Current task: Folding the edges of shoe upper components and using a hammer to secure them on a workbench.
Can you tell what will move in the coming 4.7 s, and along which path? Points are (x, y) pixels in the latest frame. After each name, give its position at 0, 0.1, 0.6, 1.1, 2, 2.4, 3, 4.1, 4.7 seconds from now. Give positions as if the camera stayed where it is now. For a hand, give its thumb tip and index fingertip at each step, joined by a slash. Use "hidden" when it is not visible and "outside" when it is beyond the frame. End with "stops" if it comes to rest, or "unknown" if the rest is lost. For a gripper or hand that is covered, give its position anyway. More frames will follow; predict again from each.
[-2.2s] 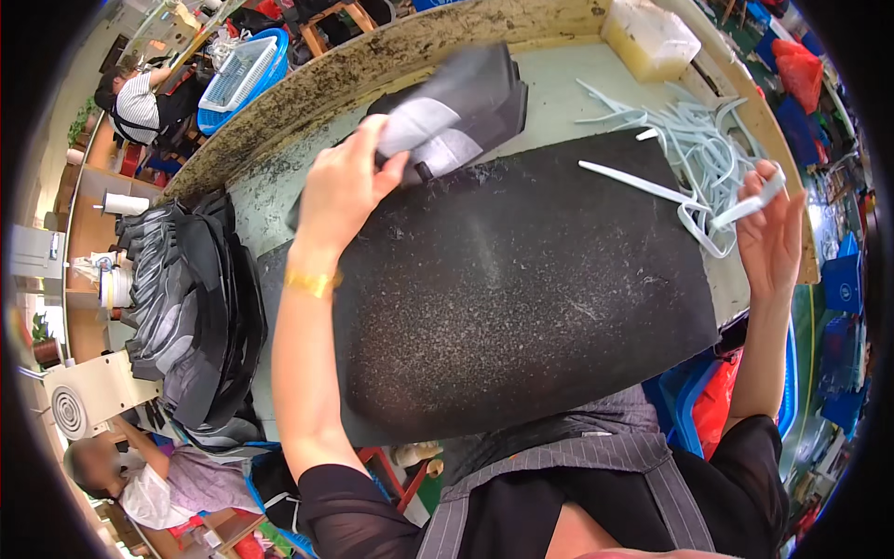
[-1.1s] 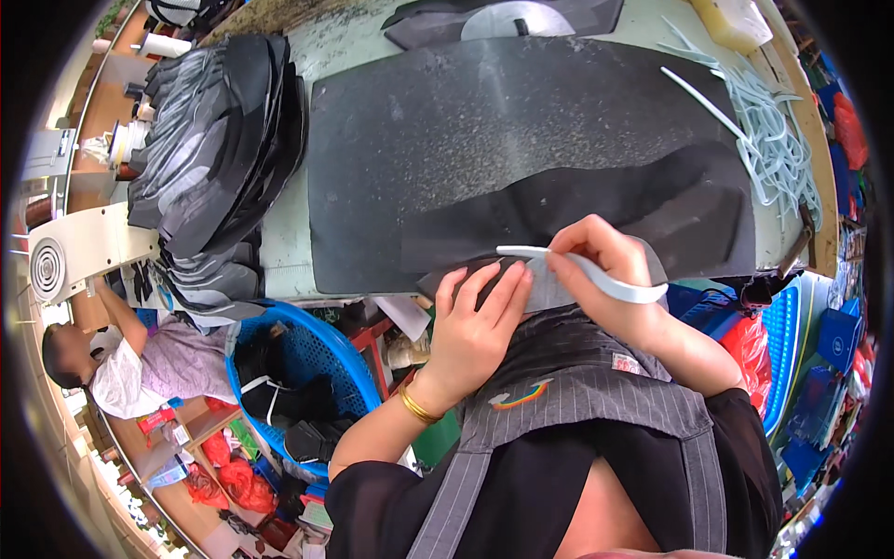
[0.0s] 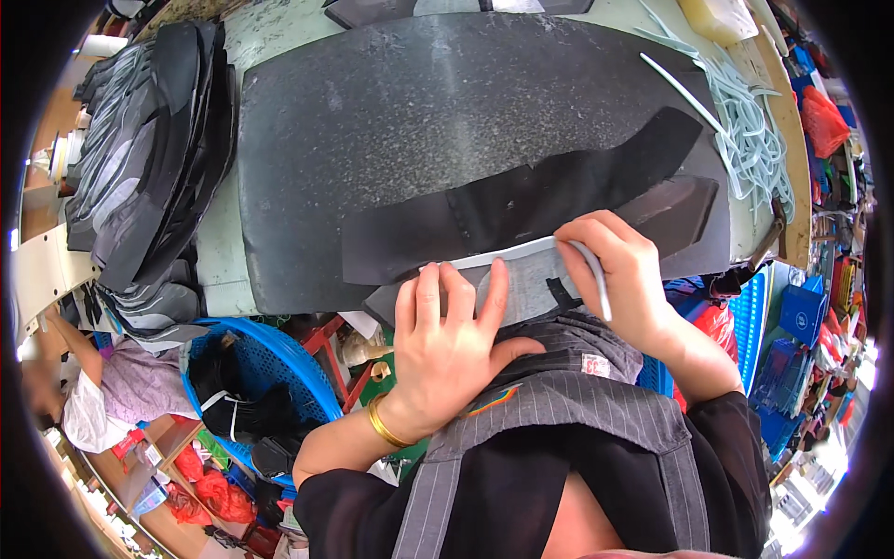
black and grey shoe upper: (524, 238) (522, 236) (531, 229) (521, 230) (549, 245) (539, 255) (544, 248) (518, 268) (543, 267)
pale blue foam strip: (542, 245) (536, 244) (531, 242) (534, 245) hidden hidden hidden (627, 223) hidden
left hand: (533, 342)/(500, 266) (550, 320)/(516, 259) (586, 330)/(564, 247) (598, 315)/(589, 248) (505, 246)/(498, 239) (493, 279)/(510, 245) (524, 308)/(527, 287) (616, 229)/(594, 232) (606, 277)/(624, 245)
right hand: (564, 251)/(561, 240) (561, 245)/(560, 234) (606, 223)/(613, 208) (626, 206)/(632, 196) (576, 278)/(582, 271) (581, 289)/(564, 254) (578, 312)/(556, 291) (642, 226)/(654, 218) (673, 203)/(666, 202)

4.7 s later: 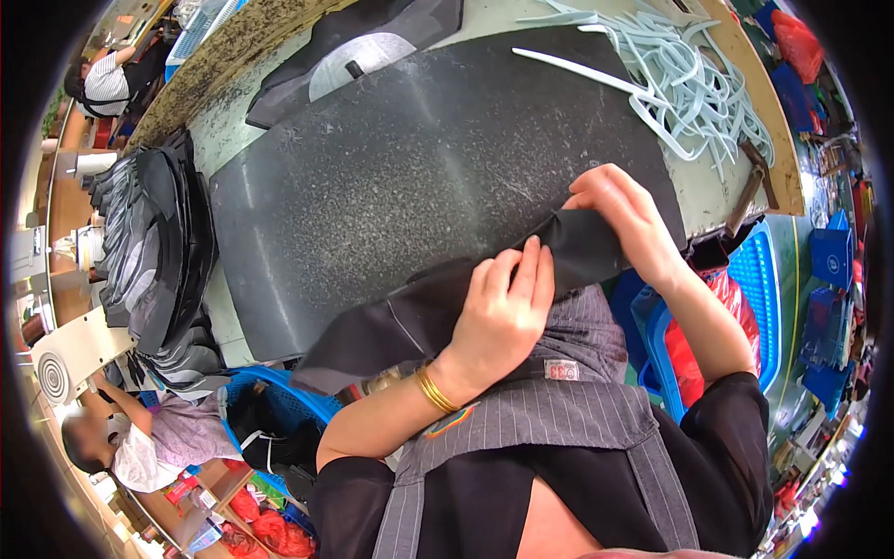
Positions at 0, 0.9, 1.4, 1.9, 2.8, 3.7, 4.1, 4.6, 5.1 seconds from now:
black and grey shoe upper: (454, 293) (452, 270) (487, 266) (495, 283) (489, 295) (468, 290) (461, 283) (405, 213) (169, 240)
pale blue foam strip: (598, 75) (598, 75) (598, 75) (598, 75) (598, 75) (598, 75) (598, 75) (604, 81) (630, 22)
left hand: (531, 288)/(540, 253) (484, 345)/(487, 314) (347, 303)/(296, 254) (342, 290)/(342, 278) (336, 304)/(340, 282) (410, 363)/(402, 316) (453, 344)/(452, 324) (386, 289)/(366, 289) (353, 105)/(340, 80)
right hand: (581, 195)/(581, 194) (459, 380)/(440, 293) (412, 323)/(391, 293) (419, 326)/(391, 295) (403, 340)/(358, 291) (453, 341)/(427, 317) (483, 348)/(460, 320) (641, 115)/(641, 91) (642, 34)/(626, 28)

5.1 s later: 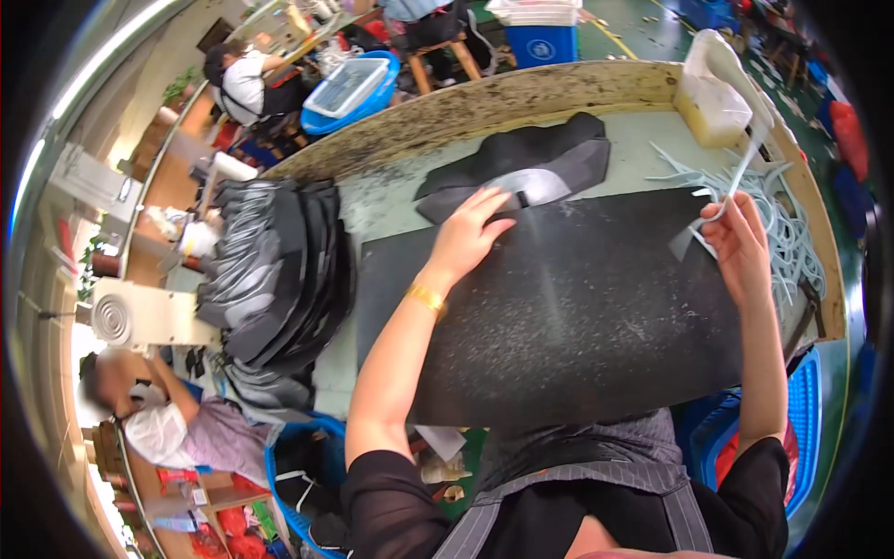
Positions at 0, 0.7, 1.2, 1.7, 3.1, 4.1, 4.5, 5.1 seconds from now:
black and grey shoe upper: (520, 168) (545, 211) (524, 229) (546, 368) (543, 380) (545, 378) (540, 385) (564, 380)
stack of black and grey shoe uppers: (520, 170) (542, 211) (533, 222) (530, 229) stops
pale blue foam strip: (729, 196) (738, 293) (705, 351) (707, 412) (548, 388) (559, 386) (556, 389) (566, 381)
left hand: (510, 227)/(500, 200) (526, 256)/(536, 220) (539, 240)/(537, 220) (567, 411)/(573, 397) (554, 462)/(529, 412) (624, 447)/(606, 385) (612, 439)/(607, 386) (552, 378)/(568, 343)
right hand: (735, 202)/(725, 197) (735, 295)/(729, 284) (709, 332)/(699, 310) (686, 378)/(683, 371) (580, 390)/(577, 382) (639, 350)/(643, 343) (637, 345)/(640, 336) (594, 367)/(566, 327)

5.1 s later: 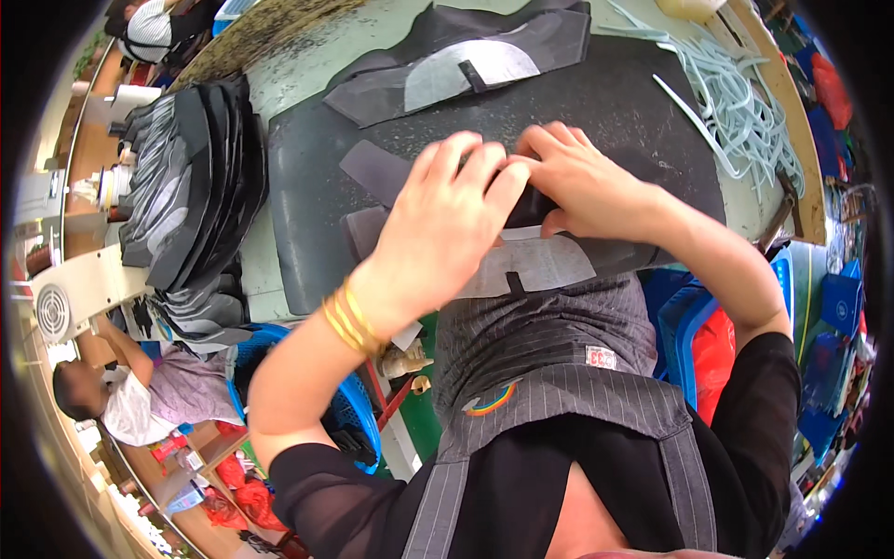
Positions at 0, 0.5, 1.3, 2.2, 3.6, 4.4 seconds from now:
black and grey shoe upper: (517, 231) (517, 253) (518, 249) (483, 273) (509, 278) (531, 231)
left hand: (502, 231)/(517, 184) (474, 260)/(478, 242) (490, 303)/(500, 279) (595, 253)/(576, 234) (602, 271)/(616, 219) (509, 315)/(531, 274)
right hand: (551, 221)/(513, 173) (559, 255)/(549, 216) (549, 297)/(539, 280) (616, 217)/(611, 190) (615, 188)/(629, 167) (502, 337)/(495, 264)

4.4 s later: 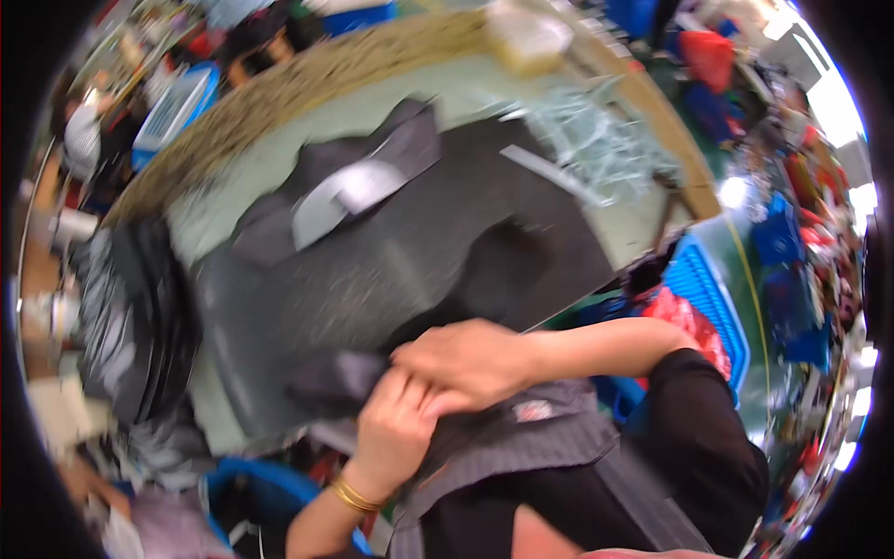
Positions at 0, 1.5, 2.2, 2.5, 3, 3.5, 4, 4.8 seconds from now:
black and grey shoe upper: (433, 324) (460, 354) (449, 352) (415, 327) (147, 317) stops
black and grey shoe upper: (339, 182) (339, 182) (339, 182) (339, 182) (344, 175) (384, 269) (419, 319) (412, 333)
pale blue foam strip: (556, 175) (556, 175) (556, 175) (556, 175) (537, 172) (603, 227) (462, 368) (430, 341)
left hand: (427, 401)/(433, 363) (310, 373)/(319, 352) (404, 420)/(405, 383) (367, 377)/(372, 356) (339, 236)/(333, 196) (386, 316)/(391, 302) (421, 411)/(399, 378) (442, 422)/(388, 372)
right hand: (424, 421)/(403, 362) (379, 410)/(333, 361) (452, 390)/(434, 378) (443, 358)/(430, 327) (565, 181)/(564, 168) (585, 200)/(576, 190) (413, 364)/(412, 354) (442, 338)/(434, 332)

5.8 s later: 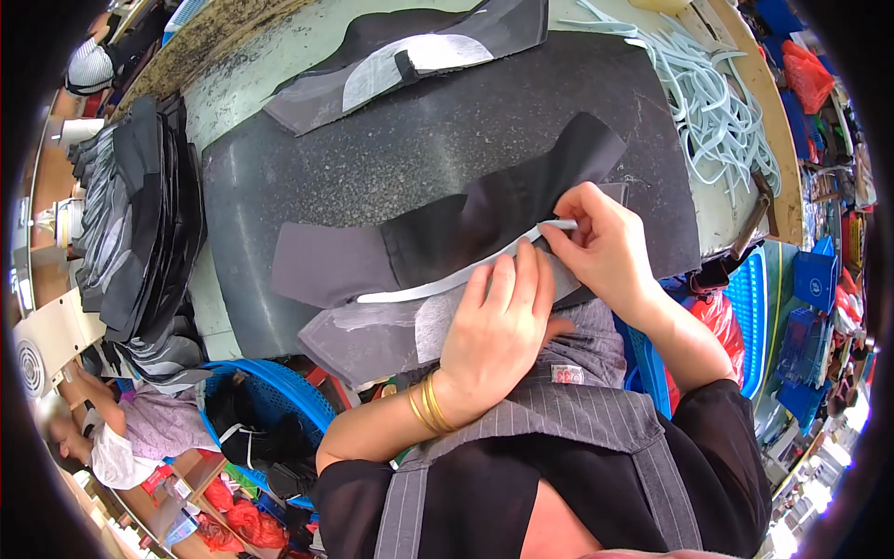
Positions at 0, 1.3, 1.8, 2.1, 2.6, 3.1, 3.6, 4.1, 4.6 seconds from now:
black and grey shoe upper: (454, 266) (482, 261) (476, 283) (481, 286) (482, 277) (488, 279) (459, 290) (436, 288) (476, 288)
pale blue foam strip: (475, 271) hidden hidden hidden hidden hidden hidden (569, 235) hidden
left hand: (550, 326)/(533, 261) (431, 264)/(434, 246) (438, 303)/(440, 275) (444, 330)/(445, 285) (456, 325)/(466, 293) (494, 333)/(482, 308) (543, 295)/(543, 265) (541, 223)/(519, 233) (555, 292)/(570, 250)
right hand: (554, 230)/(562, 218) (518, 277)/(511, 263) (533, 298)/(502, 261) (538, 306)/(510, 269) (524, 310)/(501, 288) (531, 336)/(512, 314) (613, 228)/(602, 194) (586, 256)/(595, 238) (611, 200)/(607, 190)

